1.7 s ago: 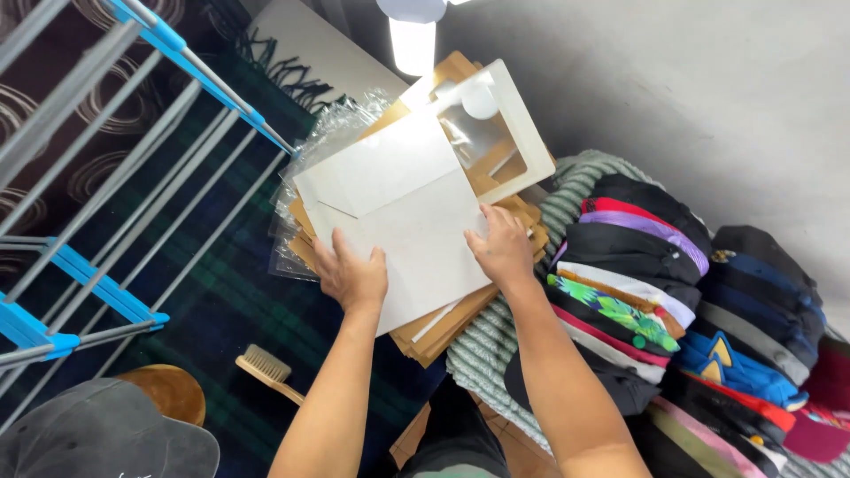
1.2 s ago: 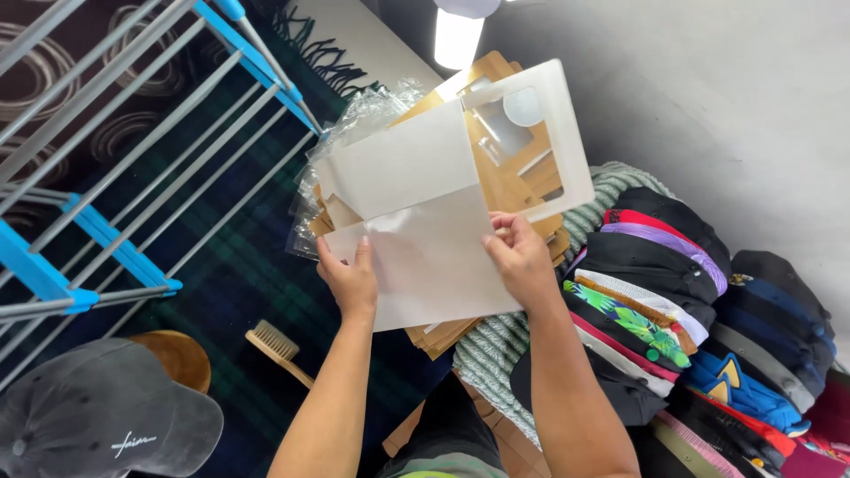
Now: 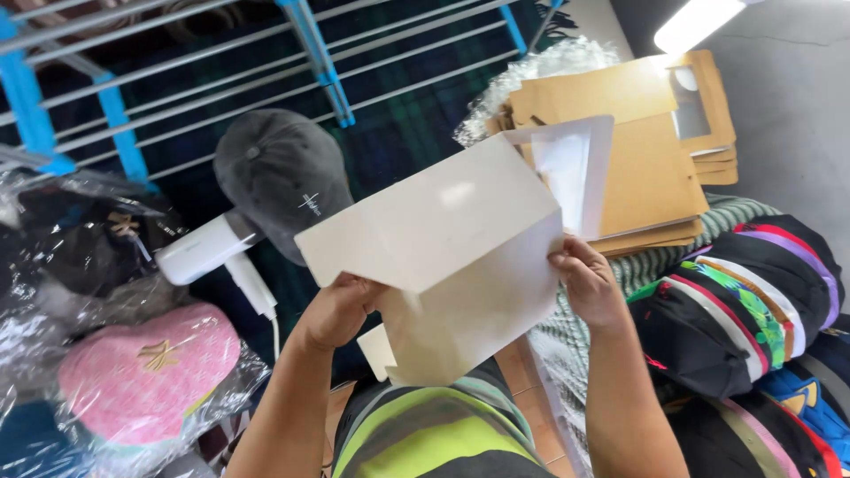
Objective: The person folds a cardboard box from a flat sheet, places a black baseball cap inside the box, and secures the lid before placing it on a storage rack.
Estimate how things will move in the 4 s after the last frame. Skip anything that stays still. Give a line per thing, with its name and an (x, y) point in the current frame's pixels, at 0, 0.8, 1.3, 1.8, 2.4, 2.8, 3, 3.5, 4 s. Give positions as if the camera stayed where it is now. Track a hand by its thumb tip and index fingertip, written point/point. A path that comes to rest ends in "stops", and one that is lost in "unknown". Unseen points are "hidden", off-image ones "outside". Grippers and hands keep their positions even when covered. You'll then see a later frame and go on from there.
white cardboard box with window lid: (449, 252) (378, 315) (326, 324) (330, 328) (356, 349) (339, 361) (354, 358) (347, 337) (343, 324)
left hand: (398, 271)/(411, 280) (317, 381)/(353, 356) (311, 362)/(326, 363) (274, 382)/(282, 407) (227, 390)/(258, 402) (216, 412)/(233, 443) (254, 411)/(263, 409) (330, 340)/(331, 355) (324, 342)/(323, 348)
right hand: (558, 259)/(550, 243) (473, 306)/(468, 307) (380, 305)/(379, 232) (429, 306)/(447, 320) (428, 297)/(435, 329) (440, 325)/(441, 301) (481, 305)/(489, 285) (460, 275)/(471, 265) (364, 344)/(354, 281)

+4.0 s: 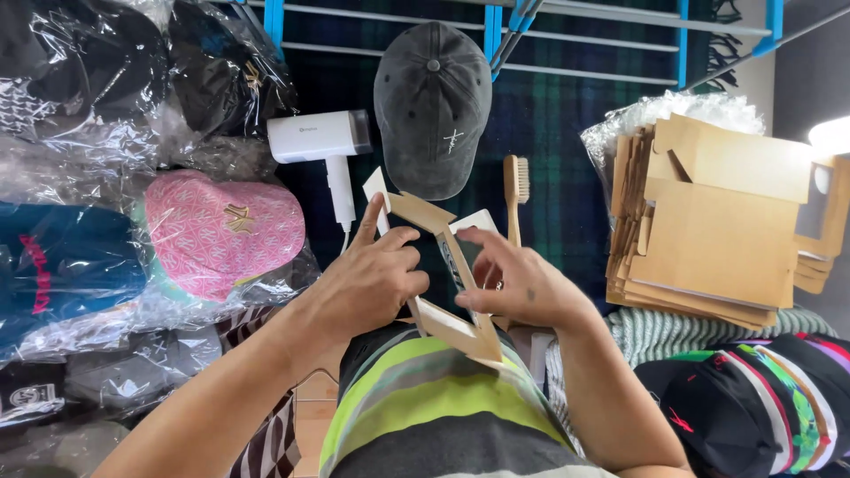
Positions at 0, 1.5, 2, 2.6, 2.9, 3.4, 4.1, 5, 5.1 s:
white cardboard box with window lid: (441, 272) (450, 250) (453, 249) (448, 259) (454, 254) (455, 253) (458, 250) (447, 257) (449, 255)
left hand: (417, 282)/(413, 288) (430, 316)/(437, 278) (444, 297)/(446, 283) (435, 294)/(424, 295) (445, 301)/(430, 305) (460, 304)/(450, 298) (442, 299)/(436, 240) (443, 271)/(412, 216) (441, 272)/(410, 216)
right hand: (461, 298)/(459, 235) (527, 226)/(525, 216) (523, 230)/(519, 221) (499, 273)/(491, 229) (513, 228)/(503, 198) (477, 227)/(469, 209) (482, 206)/(490, 138) (465, 227)/(447, 232) (462, 229)/(447, 234)

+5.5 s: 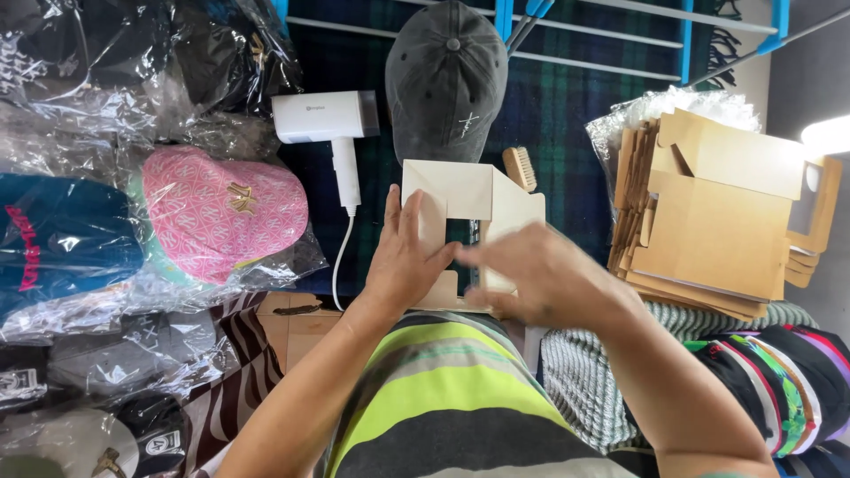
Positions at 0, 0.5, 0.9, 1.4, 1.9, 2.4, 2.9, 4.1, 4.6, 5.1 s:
white cardboard box with window lid: (462, 236) (468, 238) (469, 236) (472, 240) (465, 240) (464, 243) (447, 227) (438, 235) stops
left hand: (456, 245)/(419, 194) (443, 233)/(425, 194) (441, 231)/(425, 191) (442, 238)/(455, 210) (445, 235)/(463, 246) (435, 239)/(401, 176) (428, 234)/(385, 181) (436, 247)/(409, 196) stops
right hand: (460, 296)/(457, 265) (480, 266)/(472, 253) (483, 261)/(475, 255) (495, 264)/(469, 260) (497, 263)/(478, 264) (518, 240)/(552, 207) (519, 242)/(474, 222) (445, 231)/(453, 192) stops

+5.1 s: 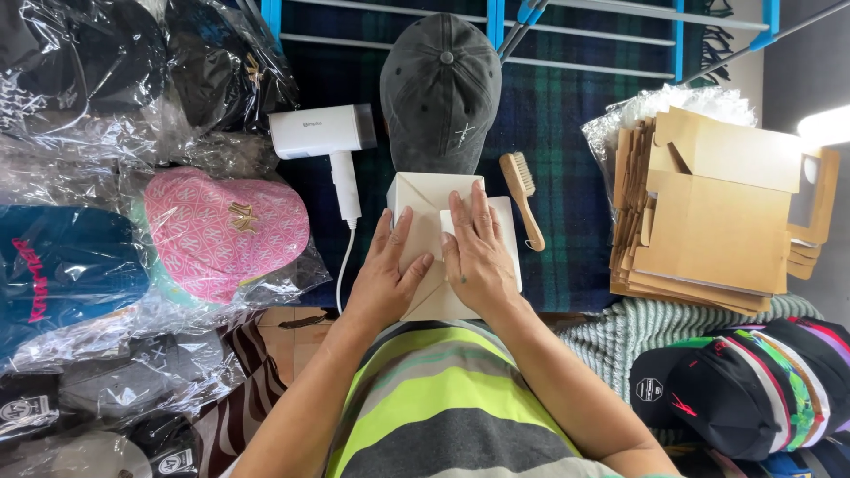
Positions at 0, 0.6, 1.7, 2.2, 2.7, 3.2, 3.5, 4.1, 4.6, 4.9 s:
white cardboard box with window lid: (442, 246) (444, 244) (469, 247) (436, 221) (453, 232) (460, 223) (469, 210) (464, 207) (461, 220) (456, 218)
left hand: (431, 255)/(411, 207) (425, 247)/(393, 201) (420, 446)/(382, 288) (463, 362)/(433, 272) (453, 316)/(459, 288) (392, 249)/(376, 209) (406, 207)/(391, 173) (405, 215)/(400, 172) (397, 218)/(396, 166) (393, 216)/(388, 168)
right hand: (446, 235)/(452, 196) (459, 241)/(475, 197) (557, 402)/(535, 313) (533, 287)/(510, 235) (538, 225)/(539, 191) (516, 254)/(509, 241) (562, 167)/(572, 140) (488, 225)/(485, 222) (459, 276)/(457, 262) (468, 266)/(465, 267)

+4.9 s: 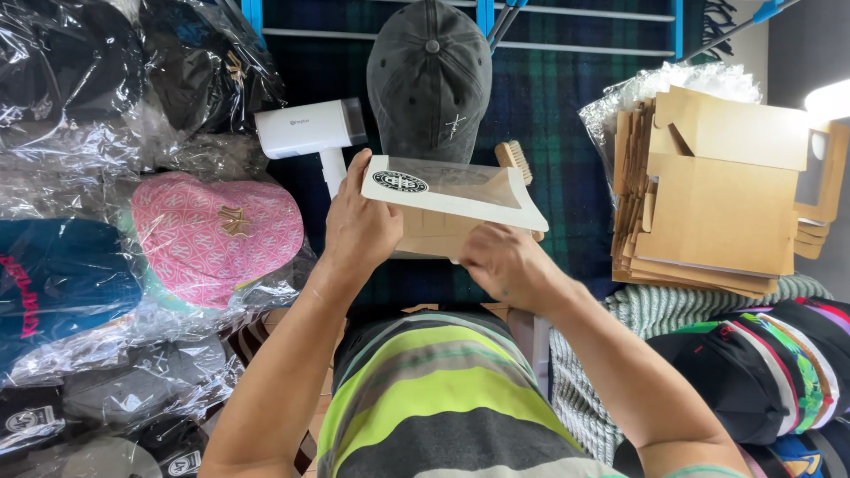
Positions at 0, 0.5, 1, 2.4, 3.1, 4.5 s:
white cardboard box with window lid: (449, 212) (452, 211) (450, 215) (445, 196) (445, 222) (444, 214)
left hand: (384, 212)/(377, 163) (391, 208)/(383, 166) (387, 219)/(376, 171) (359, 226)/(361, 185) (366, 223)/(358, 189) (378, 257)/(358, 221)
right hand: (462, 261)/(459, 262) (465, 269)/(461, 266) (478, 240)/(477, 220) (511, 211)/(511, 148) (527, 209)/(530, 192) (501, 200)/(513, 162)

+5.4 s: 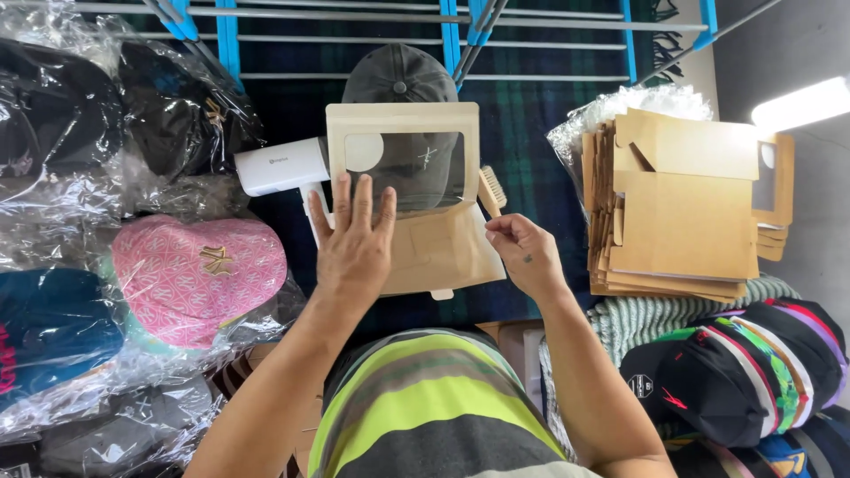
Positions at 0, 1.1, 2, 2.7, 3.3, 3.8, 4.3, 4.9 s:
white cardboard box with window lid: (418, 223) (412, 233) (428, 231) (424, 234) (411, 257) (421, 268) (419, 253) (420, 246)
left hand: (374, 234)/(391, 192) (496, 228)/(488, 225) (427, 198)/(412, 186) (348, 240)/(344, 182) (352, 277)/(333, 246) (345, 278)/(337, 254) (345, 284)/(334, 262) (364, 272)/(310, 215)
right hand: (493, 234)/(490, 226) (480, 260)/(492, 240) (500, 256)/(500, 231) (484, 254)/(496, 230) (486, 259)/(487, 240) (490, 255)/(472, 235) (468, 218)/(482, 184) (492, 223)/(485, 218)

